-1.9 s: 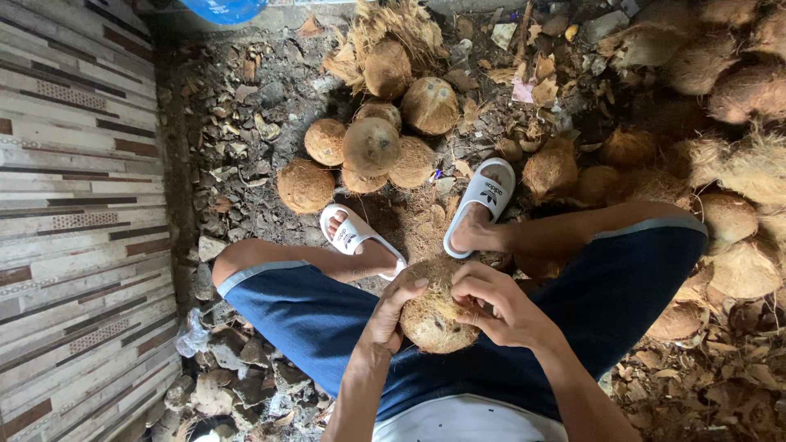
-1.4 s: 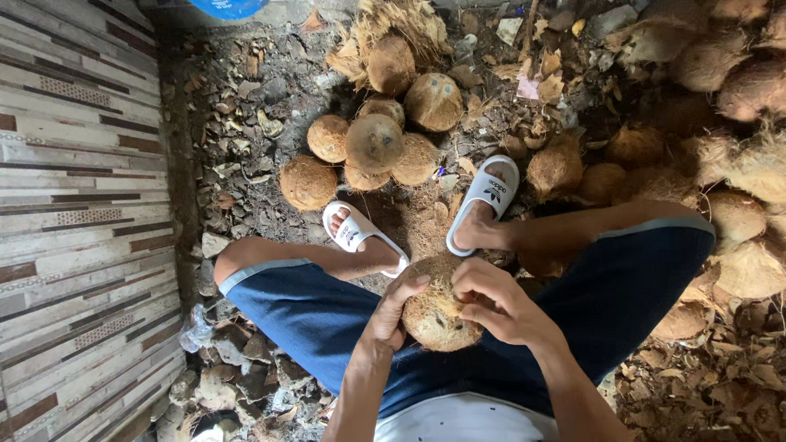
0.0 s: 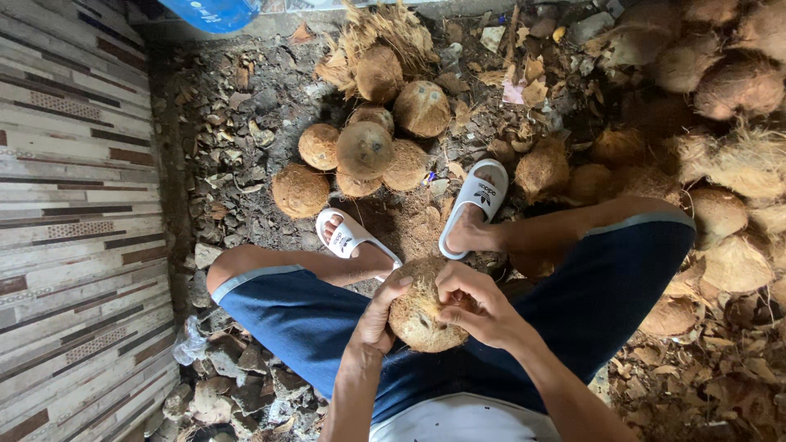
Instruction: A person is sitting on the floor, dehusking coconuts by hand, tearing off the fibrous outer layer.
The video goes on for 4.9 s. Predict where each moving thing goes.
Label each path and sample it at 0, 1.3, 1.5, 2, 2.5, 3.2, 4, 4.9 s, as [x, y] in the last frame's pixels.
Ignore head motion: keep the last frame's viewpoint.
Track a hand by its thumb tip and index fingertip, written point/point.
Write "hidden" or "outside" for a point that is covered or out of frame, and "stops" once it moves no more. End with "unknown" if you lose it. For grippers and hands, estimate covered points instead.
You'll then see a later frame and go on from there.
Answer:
brown fibrous coconut: [426, 307] [419, 294] [418, 297] [416, 295] [422, 292] [428, 291] [427, 277] [421, 279]
left hand: [412, 283]/[415, 264] [405, 272]/[408, 259] [405, 272]/[408, 259] [401, 271]/[402, 258] [408, 265]/[409, 258] [414, 266]/[413, 256] [410, 259]/[393, 245] [398, 270]/[393, 242]
right hand: [435, 318]/[440, 313] [443, 292]/[428, 290] [443, 292]/[430, 293] [438, 291]/[429, 290] [447, 280]/[437, 276] [453, 275]/[446, 277] [467, 256]/[451, 266] [454, 263]/[439, 272]

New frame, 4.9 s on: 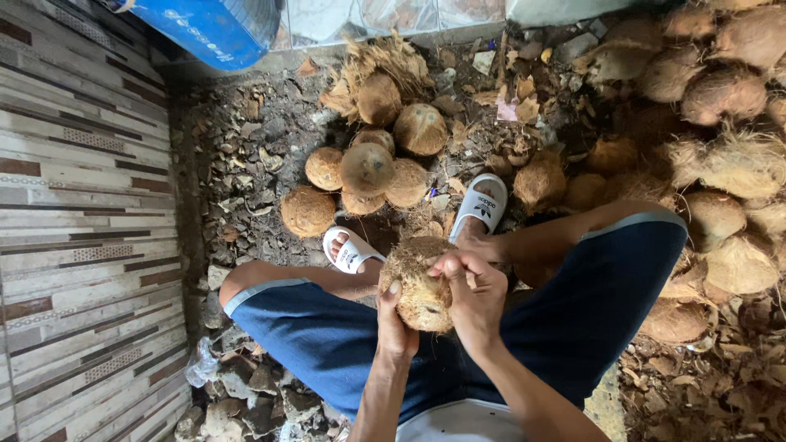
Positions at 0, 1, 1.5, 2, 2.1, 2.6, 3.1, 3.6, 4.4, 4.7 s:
brown fibrous coconut: [420, 285] [429, 287] [431, 293] [427, 290] [427, 288] [429, 290] [432, 294] [438, 299] [425, 297] [427, 297]
left hand: [399, 278]/[395, 253] [408, 273]/[389, 254] [415, 272]/[396, 257] [404, 273]/[391, 255] [407, 273]/[392, 255] [403, 278]/[398, 254] [411, 278]/[401, 258] [415, 298]/[421, 262] [384, 291]/[409, 271] [383, 291]/[411, 270]
right hand: [449, 265]/[436, 276] [455, 289]/[443, 266] [467, 262]/[456, 279] [444, 292]/[435, 279] [445, 283]/[441, 286] [450, 282]/[441, 267] [451, 271]/[445, 286] [480, 261]/[474, 278] [471, 256]/[459, 269] [489, 232]/[489, 236]

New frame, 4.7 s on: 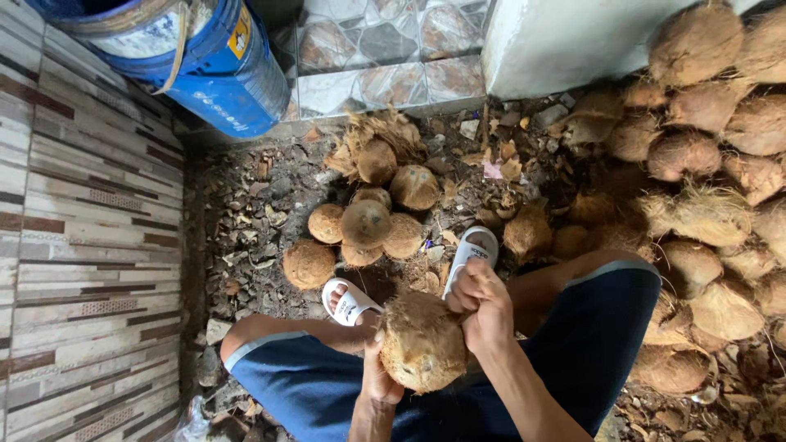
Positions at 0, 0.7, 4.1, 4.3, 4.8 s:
brown fibrous coconut: [422, 343] [403, 349] [411, 315] [395, 271] [419, 299]
left hand: [381, 339]/[408, 318] [356, 351]/[382, 326] [370, 316]/[377, 312] [361, 257]/[387, 256] [373, 289]/[388, 284]
right hand: [477, 278]/[477, 282] [459, 263]/[466, 248] [393, 179]/[392, 187] [428, 215]/[406, 225] [439, 309]/[454, 271]

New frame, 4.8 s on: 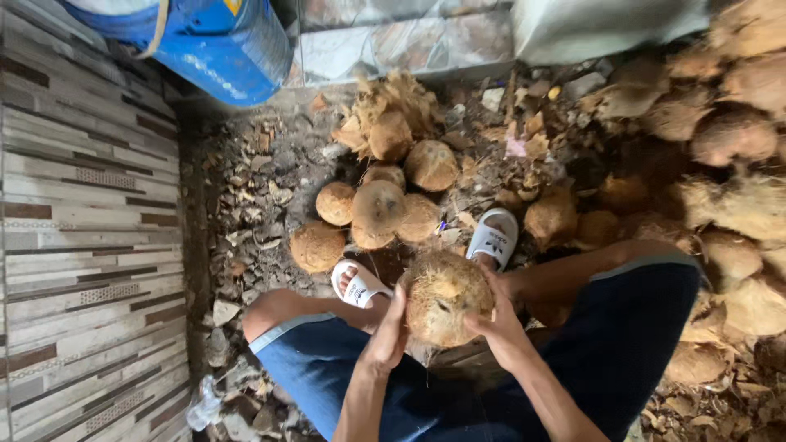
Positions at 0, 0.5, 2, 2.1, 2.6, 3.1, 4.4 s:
brown fibrous coconut: [446, 300] [467, 324] [455, 363] stops
left hand: [398, 291]/[409, 279] [375, 325]/[448, 295] [421, 334]/[434, 324] [420, 334]/[432, 324] [419, 330]/[439, 323] [419, 334]/[441, 325] [420, 328]/[439, 318]
right hand: [471, 316]/[481, 268] [503, 353]/[493, 284] [475, 410]/[486, 398] [473, 406]/[485, 399] [470, 379]/[484, 382] [471, 395]/[483, 383] [472, 394]/[490, 392]

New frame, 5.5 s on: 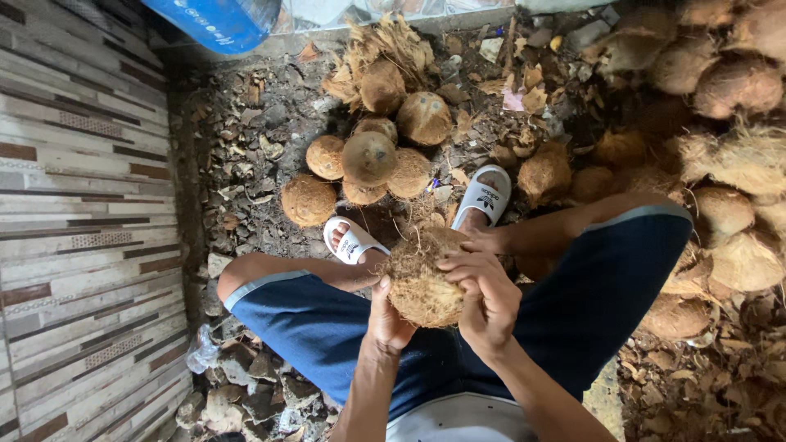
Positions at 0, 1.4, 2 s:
brown fibrous coconut: [430, 277] [420, 274] [392, 248]
left hand: [389, 273]/[415, 261] [384, 266]/[391, 248] [364, 254]/[371, 219]
right hand: [472, 281]/[449, 287] [482, 260]/[455, 268] [459, 222]/[448, 230]

